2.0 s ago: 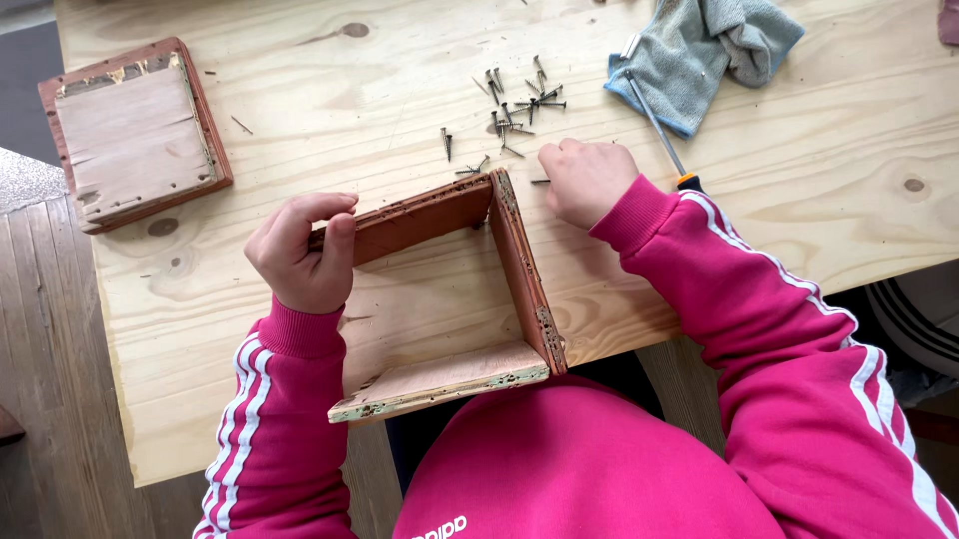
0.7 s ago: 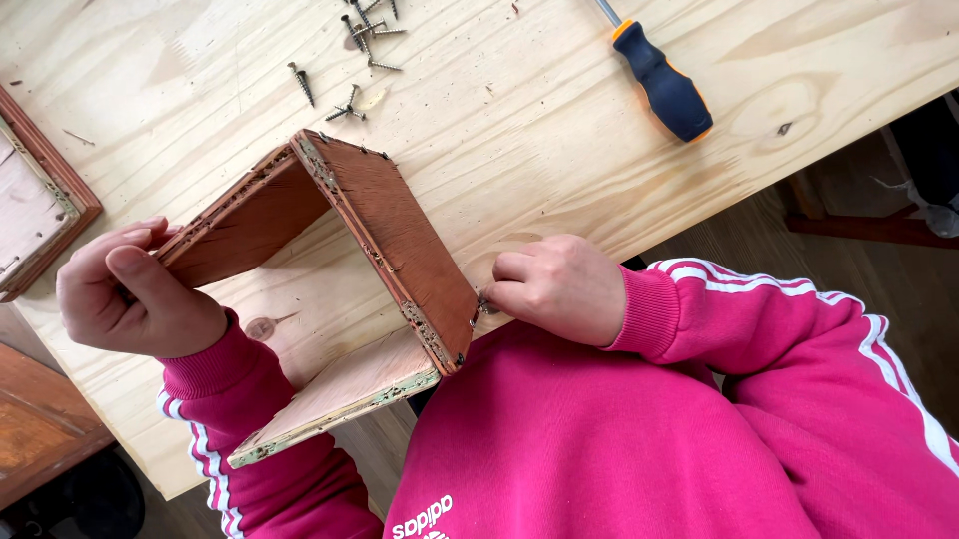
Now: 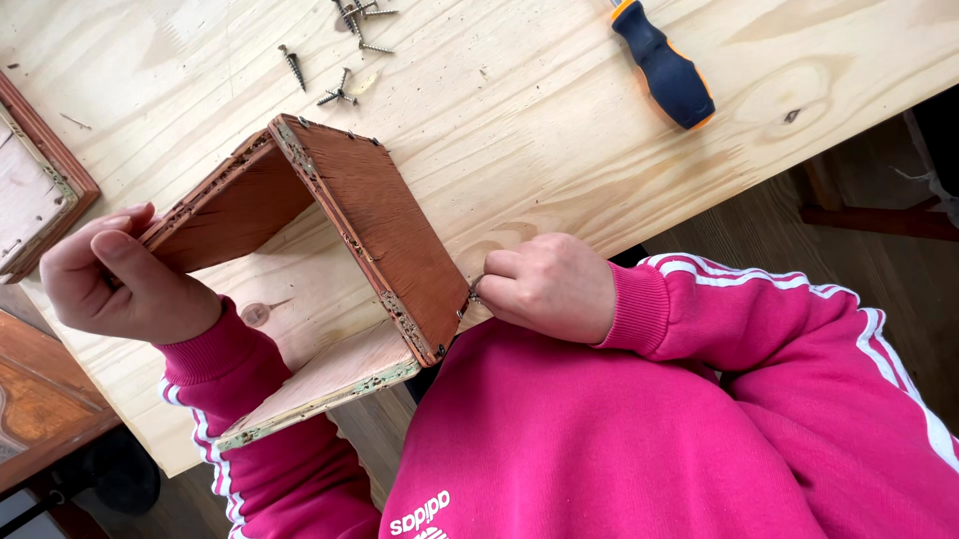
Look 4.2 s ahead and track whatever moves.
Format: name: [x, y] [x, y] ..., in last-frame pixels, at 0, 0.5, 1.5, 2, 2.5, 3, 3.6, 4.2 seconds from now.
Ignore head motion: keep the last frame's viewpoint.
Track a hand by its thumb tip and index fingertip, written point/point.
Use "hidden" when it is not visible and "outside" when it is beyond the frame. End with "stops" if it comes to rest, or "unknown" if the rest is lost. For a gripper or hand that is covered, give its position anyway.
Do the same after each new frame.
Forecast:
navy and orange screwdriver: [629, 18] [629, 18] [629, 18] [629, 18] [629, 18] [722, 6] [663, 215] [652, 226]
dark metal screw: [474, 287] [476, 290] [472, 293] [469, 295] [462, 299] stops
left hand: [87, 232]/[120, 239] [165, 351]/[116, 320] [417, 353]/[402, 294] [385, 346]/[400, 290] [373, 344]/[402, 292] [370, 351]/[400, 300] [368, 347]/[397, 299] [357, 351]/[397, 301]
right hand: [481, 287]/[508, 289] [487, 284]/[508, 289] [487, 279]/[498, 287] [487, 290]/[491, 287] [517, 258]/[513, 223] [814, 53]/[807, 23] [828, 149]/[768, 159] [801, 158]/[752, 167]

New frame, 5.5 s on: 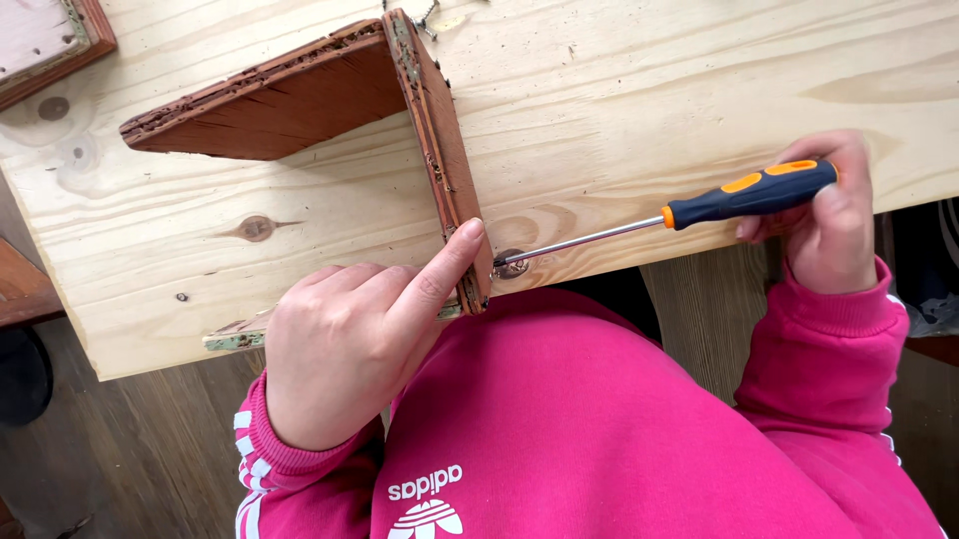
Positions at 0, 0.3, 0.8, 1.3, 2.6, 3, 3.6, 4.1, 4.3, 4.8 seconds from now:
three-sided wooden box frame: [439, 160] [438, 160] [443, 168] [448, 173] [337, 287] [243, 254] [219, 246] stops
navy and orange screwdriver: [670, 217] [669, 224] [666, 223] [670, 226] [769, 145] [774, 126] [752, 41] [745, 39] [736, 39] [729, 41]
pale plywood panel: [33, 33] [33, 33] [33, 33] [33, 33] [33, 33] [33, 33] [33, 33] outside stops
left hand: [419, 275]/[470, 229] [422, 279]/[468, 231] [412, 277]/[468, 233] [416, 284]/[469, 238] [211, 320]/[297, 301] [397, 453]/[374, 369] [41, 320]/[81, 232] outside outside outside
right hand: [835, 170]/[782, 172] [804, 187]/[782, 175] [821, 187]/[788, 170] [790, 174]/[763, 176] outside/[918, 151] [948, 187]/[922, 157] [763, 138]/[794, 124] [761, 131]/[763, 108] [751, 134]/[773, 102] [789, 142]/[822, 116]

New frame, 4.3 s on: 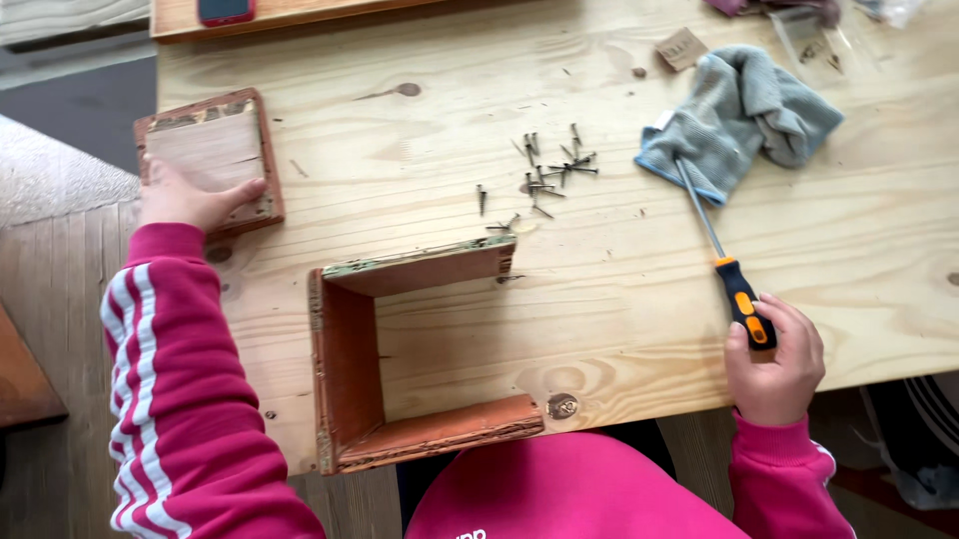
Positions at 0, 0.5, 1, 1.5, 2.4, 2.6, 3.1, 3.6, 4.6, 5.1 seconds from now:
three-sided wooden box frame: [345, 367] [345, 367] [345, 367] [345, 367] [351, 413] [352, 417] [340, 362] [348, 370] [344, 375] [345, 378]
pale plywood panel: [207, 159] [191, 153] [613, 230] [578, 321] [539, 318] [541, 315] [535, 318] [537, 327] [531, 339] [533, 330]
left hand: [265, 182]/[142, 156] [170, 144]/[113, 148] [580, 197]/[572, 177] [546, 250]/[578, 188] [499, 270]/[520, 231] [497, 288]/[538, 213] [526, 482]/[492, 447] [565, 436]/[521, 439] [540, 425]/[554, 404] [558, 449]/[548, 398]
right hand: [745, 325]/[757, 307] [774, 336]/[792, 321] [691, 373]/[744, 314] [584, 368]/[582, 334] [524, 428]/[550, 319] [527, 420]/[546, 323] [525, 430]/[545, 325] [539, 446]/[538, 327] [567, 259]/[527, 197] [541, 259]/[494, 239]

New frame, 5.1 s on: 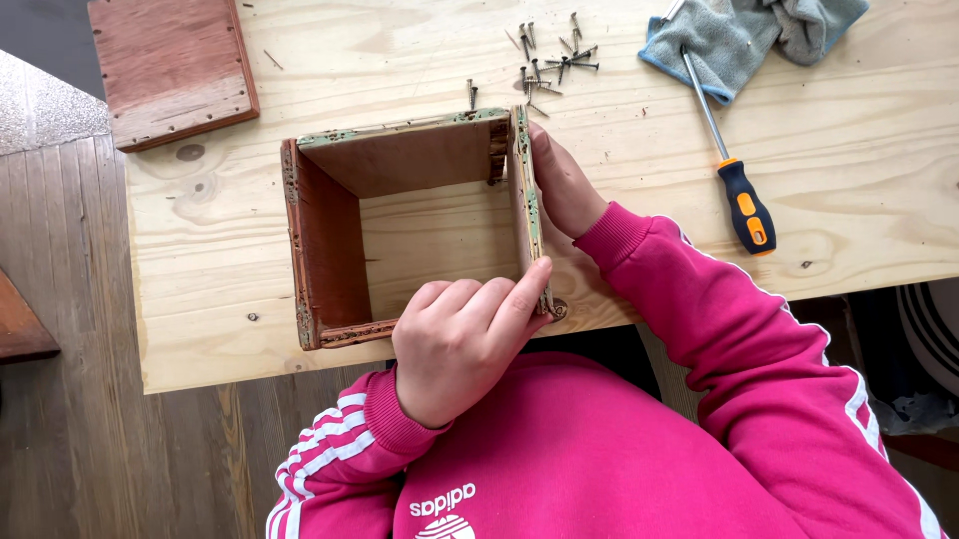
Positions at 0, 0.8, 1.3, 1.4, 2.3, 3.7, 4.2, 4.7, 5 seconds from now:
three-sided wooden box frame: [328, 247] [332, 243] [335, 243] [338, 246] [352, 247] [368, 241] [369, 246] [366, 255] [363, 253]
navy and orange screwdriver: [727, 157] [727, 157] [727, 157] [727, 157] [727, 157] [727, 157] [727, 157] [817, 230] [773, 299]
pale plywood panel: [529, 207] [527, 202] [532, 205] [533, 208] [543, 205] [553, 200] [554, 202] [547, 213] [542, 211]
left hand: [553, 310]/[544, 262] [547, 300]/[552, 271] [555, 308]/[554, 273] [557, 306]/[554, 274] [564, 308]/[558, 274] [555, 304]/[557, 272] [569, 306]/[559, 275] [562, 315]/[554, 281] [561, 317]/[553, 283]
right hand: [539, 130]/[489, 122] [536, 142]/[492, 125] [552, 90]/[540, 77] [538, 99]/[538, 83] [537, 110]/[544, 110] [569, 306]/[572, 295] [756, 214]/[788, 185] [857, 247]/[851, 219] [876, 288]/[861, 282]

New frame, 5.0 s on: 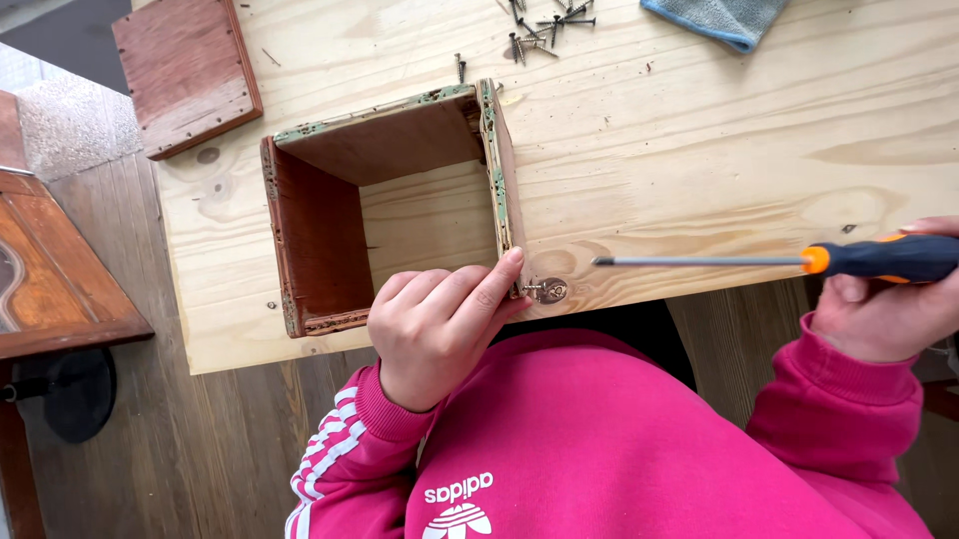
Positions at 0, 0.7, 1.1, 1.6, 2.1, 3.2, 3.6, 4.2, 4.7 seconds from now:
navy and orange screwdriver: [809, 260] [748, 271] [739, 267] [743, 271] [753, 265] [752, 248] [749, 252] [743, 253] [739, 253]
right hand: [936, 243]/[916, 236] [927, 251]/[857, 254] [820, 248]/[871, 222] [891, 241]/[839, 245] [901, 272]/[910, 227] [916, 242]/[912, 188] [921, 229]/[898, 194] [914, 239]/[903, 196] [921, 227]/[875, 203]

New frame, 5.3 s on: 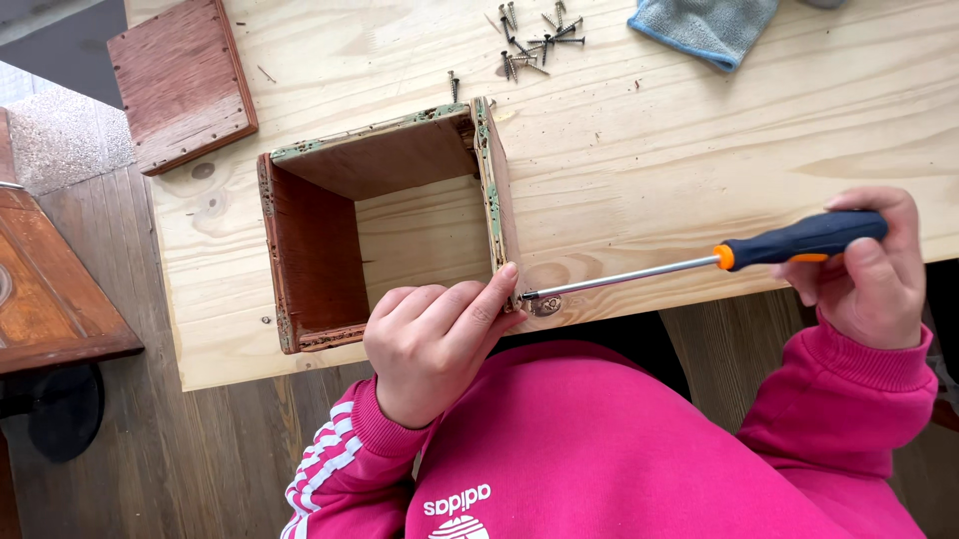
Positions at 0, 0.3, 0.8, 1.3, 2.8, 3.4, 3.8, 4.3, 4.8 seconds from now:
three-sided wooden box frame: [313, 253] [312, 252] [309, 255] [307, 260] [332, 250] [352, 235] [361, 233] [364, 227] [366, 224]
navy and orange screwdriver: [719, 258] [723, 253] [721, 263] [720, 271] [832, 71] stops
pale plywood panel: [496, 195] [496, 195] [493, 196] [494, 200] [522, 198] [524, 190] stops
dark metal screw: hidden hidden hidden hidden hidden [559, 100] [551, 285] [544, 286] [538, 286]
left hand: [521, 303]/[509, 270] [523, 302]/[510, 270] [521, 304]/[510, 271] [521, 307]/[510, 271] [542, 299]/[527, 266] [541, 288]/[524, 263] stops
right hand: [841, 248]/[837, 204] [912, 244]/[856, 202] [865, 233]/[842, 210] [882, 232]/[830, 238] [500, 112]/[487, 86] [578, 90]/[566, 95] [565, 278]/[571, 277] [553, 289]/[566, 288] [543, 289]/[549, 280]

